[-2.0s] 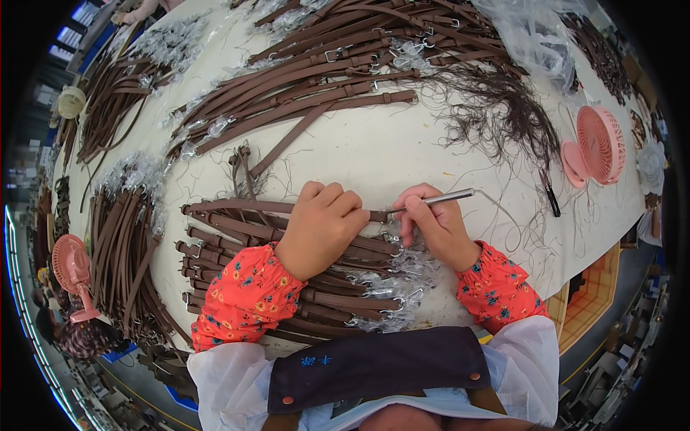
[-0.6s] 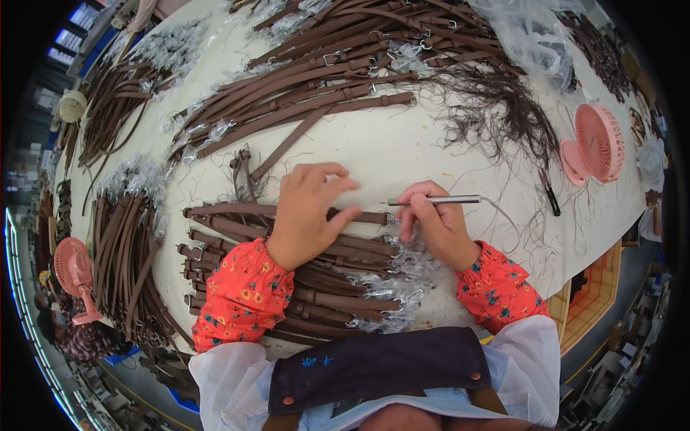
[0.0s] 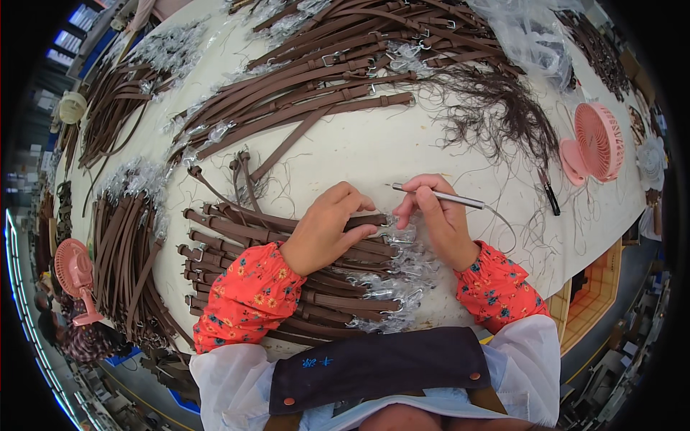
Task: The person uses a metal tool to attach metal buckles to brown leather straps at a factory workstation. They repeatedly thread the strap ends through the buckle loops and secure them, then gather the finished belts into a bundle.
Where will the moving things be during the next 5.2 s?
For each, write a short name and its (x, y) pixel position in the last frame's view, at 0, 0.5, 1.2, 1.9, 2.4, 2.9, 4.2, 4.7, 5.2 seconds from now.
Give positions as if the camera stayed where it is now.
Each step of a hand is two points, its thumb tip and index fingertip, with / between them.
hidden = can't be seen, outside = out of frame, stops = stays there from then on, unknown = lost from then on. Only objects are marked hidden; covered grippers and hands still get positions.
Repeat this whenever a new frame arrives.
silver pen-shaped metal tool: (444, 196) (447, 199) (441, 201) (431, 205) (432, 204) (432, 203) (399, 233) (471, 153) (480, 160)
brown leather strap with buckle: (280, 223) (289, 211) (284, 212) (284, 212) (284, 212) (285, 212) (292, 185) stops
left hand: (369, 231)/(369, 212) (375, 232)/(378, 217) (366, 215)/(365, 213) (365, 218)/(362, 215) (361, 223)/(357, 219) (360, 225)/(356, 223) (365, 205)/(385, 185) (241, 329)/(245, 320) (245, 332)/(254, 320)
right hand: (422, 191)/(404, 189) (420, 192)/(403, 188) (410, 204)/(398, 215) (401, 210)/(390, 223) (404, 207)/(392, 218) (403, 206)/(392, 217) (425, 242)/(409, 229) (501, 152)/(481, 148) (391, 195)/(380, 184)

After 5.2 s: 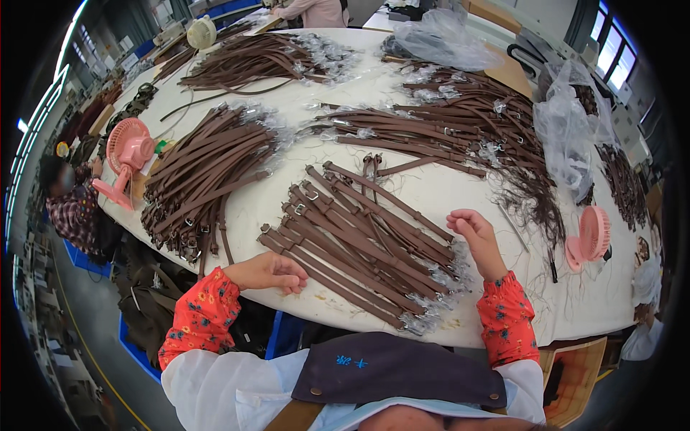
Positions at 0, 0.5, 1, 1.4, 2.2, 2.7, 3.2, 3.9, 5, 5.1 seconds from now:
black thread snips: (552, 266) (552, 266) (549, 261) (557, 267) (366, 199) (352, 199) stops
left hand: (297, 282)/(304, 280) (325, 203)/(337, 186) (331, 197)/(339, 189) (341, 200)/(341, 188) (331, 201)/(343, 175) (332, 204)/(341, 169) (332, 203)/(340, 167) unknown
right hand: (460, 221)/(452, 215) (409, 234)/(408, 227) (552, 272)/(555, 267) (556, 272)/(560, 264) (363, 207)/(365, 194) (353, 210)/(356, 197) (353, 209)/(357, 199) stops

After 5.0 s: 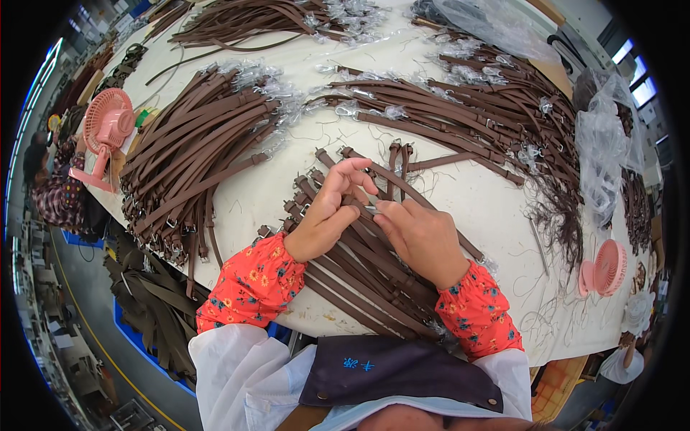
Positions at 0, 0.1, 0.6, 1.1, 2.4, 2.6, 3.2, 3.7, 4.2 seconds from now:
black thread snips: (377, 207) (377, 207) (405, 196) (413, 225) (395, 239) (403, 237) (405, 219) (395, 219) (388, 215)
brown leather strap with buckle: hidden hidden hidden (378, 221) (373, 205) stops
left hand: (354, 211)/(369, 162) (354, 212)/(369, 162) (357, 212)/(370, 162) (368, 209)/(370, 210) (363, 204)/(373, 195) stops
right hand: (382, 221)/(384, 210) (382, 222)/(385, 211) (397, 206)/(401, 191) (391, 227)/(392, 210) (396, 232)/(381, 212) (398, 233)/(385, 214) (391, 225)/(397, 207) (388, 224)/(393, 212) (388, 223)/(394, 212)

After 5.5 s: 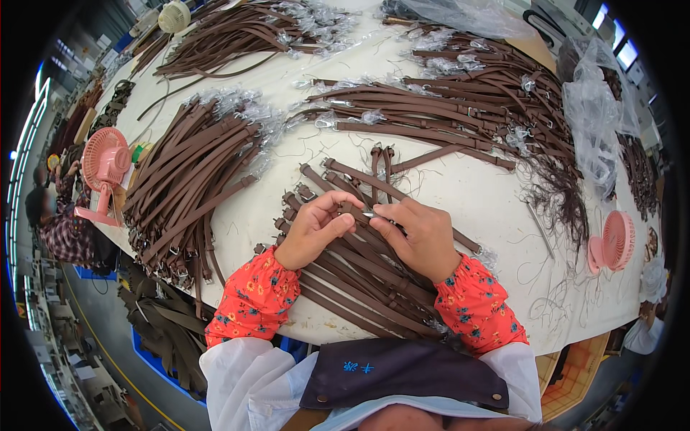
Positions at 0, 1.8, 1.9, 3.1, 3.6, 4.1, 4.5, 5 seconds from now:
black thread snips: (377, 217) hidden hidden hidden hidden (527, 263) stops
bundle of brown leather straps: (358, 274) (358, 274) (358, 274) (454, 269) (539, 264) (584, 321) (536, 275) (580, 227)
left hand: (351, 217)/(359, 204) (287, 291)/(295, 283) (291, 302)/(299, 291) (458, 215)/(452, 164) (484, 220)/(505, 150) (528, 241)/(532, 176) (449, 196)/(470, 167) (509, 71)/(499, 48)
right hand: (377, 224)/(382, 213) (436, 202)/(436, 183) (426, 199)/(427, 181) (430, 246)/(453, 148) (482, 223)/(498, 156) (547, 214)/(559, 102) (556, 221)/(577, 94) (508, 269)/(514, 243)

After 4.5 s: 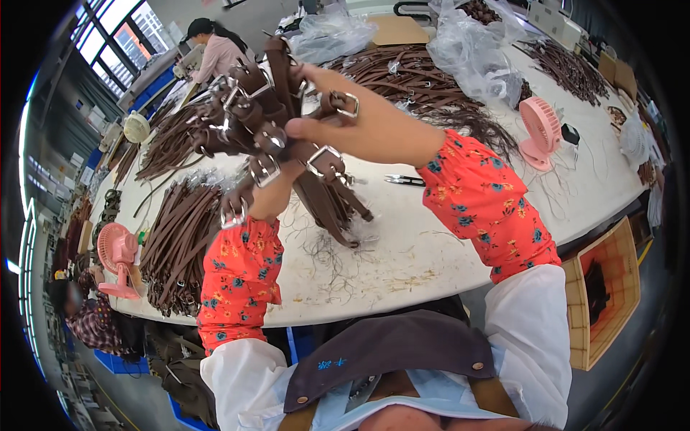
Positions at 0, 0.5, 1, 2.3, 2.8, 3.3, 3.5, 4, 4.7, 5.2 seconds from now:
black thread snips: (405, 180) (405, 180) (420, 198) (442, 210) hidden hidden hidden hidden hidden (449, 210)
bundle of brown leather straps: (289, 151) (263, 124) (248, 126) (241, 125) (245, 139) (252, 166) (252, 174) (261, 170) (201, 194) (209, 186)
brown leather strap with buckle: hidden hidden hidden hidden hidden (325, 157) (344, 152) (327, 182) (330, 125) (348, 172)
left hand: (305, 164)/(306, 143) (262, 96)/(261, 88) (219, 105)/(212, 94) (219, 86)/(219, 82) (224, 99)/(226, 86) (238, 126)/(239, 108) (254, 152)/(253, 128) (258, 142)/(259, 121) (181, 155)/(187, 142) (199, 151)/(201, 136)
right hand: (302, 128)/(294, 74) (422, 201)/(416, 181) (427, 202)/(422, 200) (452, 219)/(448, 212) (410, 205)/(404, 191) (373, 148)/(362, 165) (397, 141)/(384, 160) (333, 168)/(320, 173) (367, 143)/(368, 137) (291, 232)/(282, 219)

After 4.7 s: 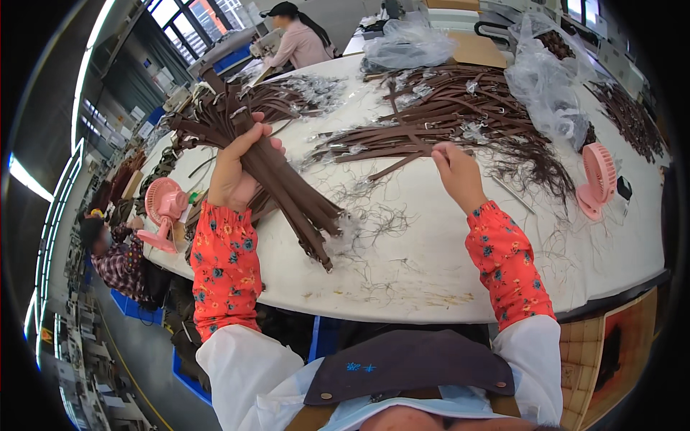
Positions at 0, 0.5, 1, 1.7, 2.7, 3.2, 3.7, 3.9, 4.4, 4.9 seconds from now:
bundle of brown leather straps: (270, 169) (282, 164) (294, 167) (297, 169) (242, 166) (259, 140) (269, 125) (263, 136) (227, 165) (231, 180)
brown leather strap with buckle: (403, 131) (413, 180) stops
left hand: (257, 128)/(263, 117) (277, 128)/(281, 114) (291, 128)/(292, 116) (289, 130)/(285, 117) (191, 124)/(202, 106) (230, 97)/(234, 100) (220, 69)/(227, 74) (204, 80)/(210, 85) (164, 104)/(173, 95) (163, 110)/(176, 98)
right hand: (435, 156)/(437, 151) (349, 225)/(343, 211) (363, 214)/(361, 213) (366, 203)/(364, 203) (441, 199)/(435, 180) (410, 231)/(406, 219) (351, 228)/(368, 194) (364, 228)/(361, 227) (433, 197)/(438, 191) (354, 232)/(347, 203)

